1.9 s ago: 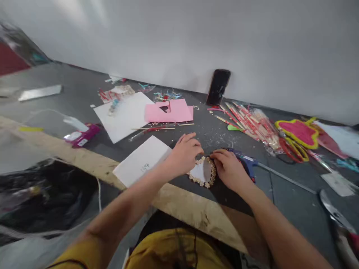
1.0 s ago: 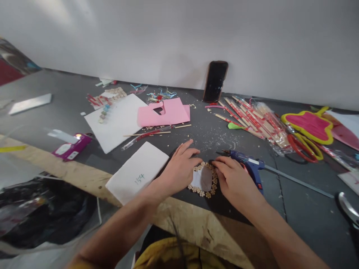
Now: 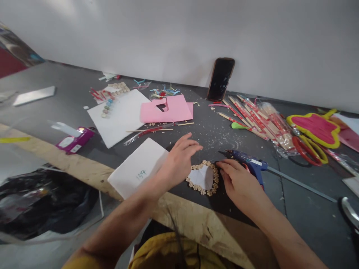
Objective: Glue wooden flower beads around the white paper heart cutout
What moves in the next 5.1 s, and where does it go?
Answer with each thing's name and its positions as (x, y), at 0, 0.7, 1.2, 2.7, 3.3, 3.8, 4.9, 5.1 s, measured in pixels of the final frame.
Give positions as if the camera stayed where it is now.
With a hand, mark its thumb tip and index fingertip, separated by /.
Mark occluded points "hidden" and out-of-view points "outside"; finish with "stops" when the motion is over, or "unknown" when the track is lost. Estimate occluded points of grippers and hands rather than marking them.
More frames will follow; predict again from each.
left hand: (186, 154)/(202, 149) (187, 170)/(191, 149) (191, 172)/(198, 149) (185, 166)/(190, 163) (188, 162)/(190, 165) (187, 162)/(190, 165) (178, 170)/(180, 174) (180, 173)/(181, 176)
right hand: (223, 169)/(214, 164) (229, 238)/(215, 225) (226, 239)/(215, 225) (238, 236)/(222, 219) (214, 177)/(198, 167) (210, 177)/(195, 167) stops

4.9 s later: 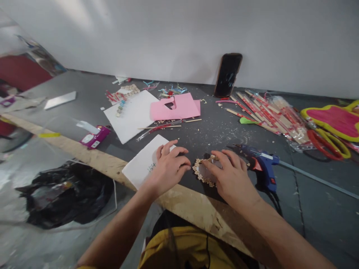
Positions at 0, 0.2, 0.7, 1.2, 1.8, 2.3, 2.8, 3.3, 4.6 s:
blue hot glue gun: (264, 163) (264, 163) (264, 163) (264, 163) (264, 163) (264, 163) (263, 159) (268, 159) (254, 164)
left hand: (187, 164)/(189, 167) (189, 167)/(190, 170) (189, 165)/(191, 167) (183, 156)/(188, 155) (199, 139)/(191, 141) (206, 157)/(213, 157) (206, 162)/(213, 158) (208, 162)/(213, 160) (203, 159)/(213, 160)
right hand: (219, 173)/(203, 162) (220, 173)/(204, 162) (219, 173)/(203, 162) (229, 162)/(216, 153) (295, 184)/(328, 212) (271, 177)/(281, 180) (259, 167)/(273, 179) (266, 165)/(273, 174) (249, 171)/(246, 177)

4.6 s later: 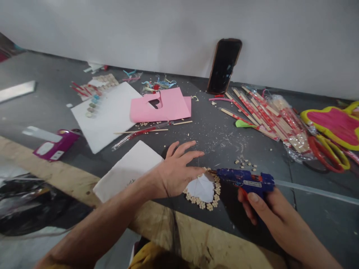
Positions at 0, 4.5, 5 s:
left hand: (192, 174)/(204, 173) (196, 178)/(194, 180) (195, 178)/(197, 178)

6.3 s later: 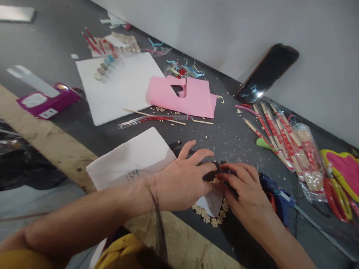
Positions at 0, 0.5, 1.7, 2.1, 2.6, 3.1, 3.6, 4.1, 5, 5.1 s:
right hand: (222, 181)/(216, 176) (221, 182)/(216, 177) (221, 181)/(214, 177) (223, 181)/(214, 177) (222, 181)/(214, 177) (222, 181)/(215, 179) (226, 183)/(222, 174) (226, 186)/(222, 181) (281, 211)/(288, 212) (274, 211)/(284, 212)

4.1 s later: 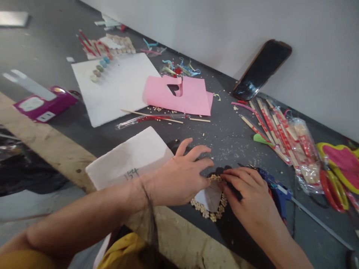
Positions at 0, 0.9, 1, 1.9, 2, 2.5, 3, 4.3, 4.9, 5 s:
blue hot glue gun: (278, 191) (276, 193) (274, 191) (277, 219) (275, 216) (269, 213) (269, 213) (271, 215) (280, 217) (284, 218)
left hand: (202, 183)/(203, 185) (201, 182)/(205, 186) (201, 183)/(205, 186) (206, 186)/(209, 189) stops
right hand: (224, 182)/(220, 177) (278, 204)/(285, 205) (272, 204)/(283, 205) (261, 231)/(260, 215) (257, 230)/(257, 212) (253, 222)/(254, 207) (252, 220)/(254, 209) (254, 220)/(254, 210) (257, 223)/(256, 210) (261, 224)/(258, 213)

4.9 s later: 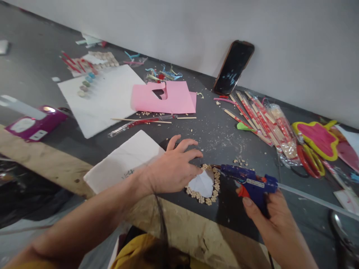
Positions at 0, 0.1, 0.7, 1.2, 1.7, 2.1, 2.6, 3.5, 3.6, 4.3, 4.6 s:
blue hot glue gun: (256, 183) (259, 183) (263, 160) stops
right hand: (245, 197)/(245, 187) (248, 197)/(247, 189) (249, 172)/(249, 164) (211, 169)/(211, 166) (213, 168)/(213, 165) (211, 168)/(212, 165) (210, 168)/(211, 164) (210, 168)/(206, 161) (209, 167)/(205, 162) stops

